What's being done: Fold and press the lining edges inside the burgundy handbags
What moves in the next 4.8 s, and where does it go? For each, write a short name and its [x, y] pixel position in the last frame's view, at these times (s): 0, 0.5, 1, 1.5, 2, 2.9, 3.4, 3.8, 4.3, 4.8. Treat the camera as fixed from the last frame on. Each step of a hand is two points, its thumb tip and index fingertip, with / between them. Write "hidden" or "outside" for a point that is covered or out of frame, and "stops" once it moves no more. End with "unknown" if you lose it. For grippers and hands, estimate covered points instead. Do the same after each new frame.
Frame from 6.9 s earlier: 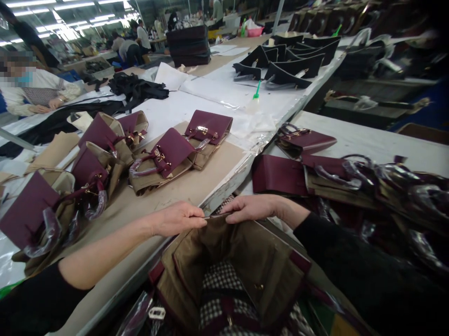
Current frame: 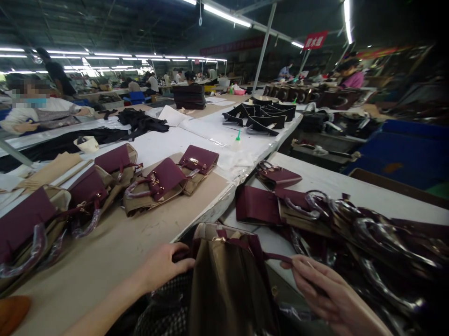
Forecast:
burgundy handbag with olive lining: [228, 285] [232, 280] [223, 278] [222, 276] [197, 265] [190, 269] [186, 269] [190, 271] stops
left hand: [194, 260]/[192, 255] [197, 244]/[197, 239] [199, 235]/[203, 236] [200, 276]/[204, 280] [164, 270]/[172, 261] [157, 262]/[163, 262] unknown
right hand: [295, 263]/[297, 275] [291, 264]/[284, 270] [286, 279]/[281, 263] unknown

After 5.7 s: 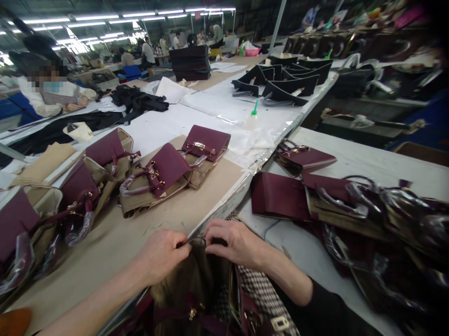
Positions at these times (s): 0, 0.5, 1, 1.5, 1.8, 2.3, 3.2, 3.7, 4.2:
burgundy handbag with olive lining: [196, 294] [194, 297] [191, 298] [199, 289] [198, 290] [225, 332] [209, 326] [216, 323] [213, 324]
left hand: [188, 245]/[176, 257] [191, 250]/[177, 262] [193, 250]/[180, 263] [203, 240]/[200, 248] [203, 241]/[202, 242] [172, 265]/[188, 265] [196, 282]/[198, 272] [203, 286]/[203, 293] [204, 275]/[192, 274]
right hand: [207, 250]/[209, 249] [209, 245]/[214, 247] [209, 241]/[213, 244] [215, 241]/[214, 238] [231, 290]/[235, 235] [287, 332]/[261, 266] [255, 297]/[252, 283] [257, 297]/[251, 288] [252, 293]/[251, 300]

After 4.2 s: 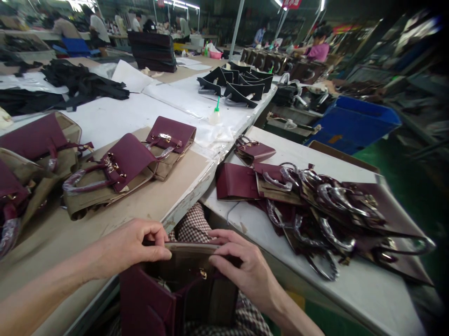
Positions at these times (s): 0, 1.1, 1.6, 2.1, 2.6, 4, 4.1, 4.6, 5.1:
burgundy handbag with olive lining: [179, 291] [185, 288] [184, 290] [187, 293] [186, 299] [206, 273] stops
left hand: [171, 252]/[158, 255] [174, 245]/[163, 246] [173, 241]/[163, 243] [177, 240]/[165, 243] [181, 249]/[182, 250] [173, 237]/[174, 235] [173, 237]/[173, 235] [175, 238]/[174, 238] [180, 235]/[176, 234]
right hand: [213, 256]/[212, 263] [216, 254]/[209, 249] [213, 252]/[208, 250] [217, 255]/[211, 254] [217, 265]/[199, 250] [184, 237]/[182, 232] [184, 237]/[184, 232] [186, 233]/[195, 235] [183, 232]/[184, 238]

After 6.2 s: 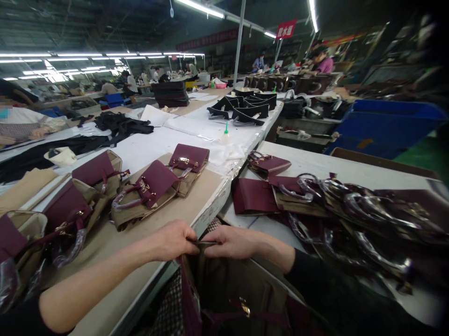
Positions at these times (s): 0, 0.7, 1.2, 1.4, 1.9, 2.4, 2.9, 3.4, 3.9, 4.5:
burgundy handbag with olive lining: [232, 294] [236, 244] [208, 257] [204, 270] [205, 288] [194, 288] [190, 285] [193, 287] [194, 292] [192, 291]
left hand: [196, 252]/[188, 257] [197, 242]/[193, 221] [181, 257]/[181, 261] [182, 271]/[179, 275] [188, 277]/[180, 284] [177, 281]/[175, 274] [163, 281]/[163, 281] [166, 281]/[169, 280] [169, 284]/[168, 290] [164, 280]/[157, 286]

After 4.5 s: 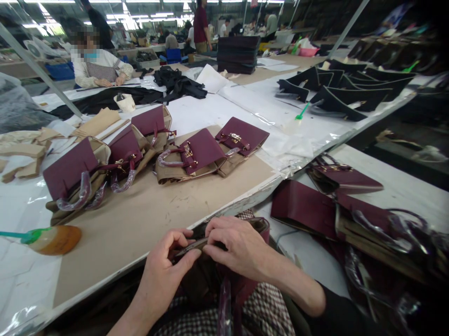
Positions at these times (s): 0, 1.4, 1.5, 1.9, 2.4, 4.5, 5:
burgundy handbag with olive lining: [221, 273] [223, 268] [224, 266] [227, 264] [227, 270] hidden [268, 255]
left hand: [196, 248]/[188, 249] [202, 236]/[204, 233] [213, 235]/[213, 233] [231, 228]/[225, 235] [240, 237]/[236, 235] unknown
right hand: [207, 245]/[214, 251] [236, 231]/[229, 230] [235, 230]/[229, 229] [252, 241]/[243, 228] [257, 239]/[245, 233] unknown

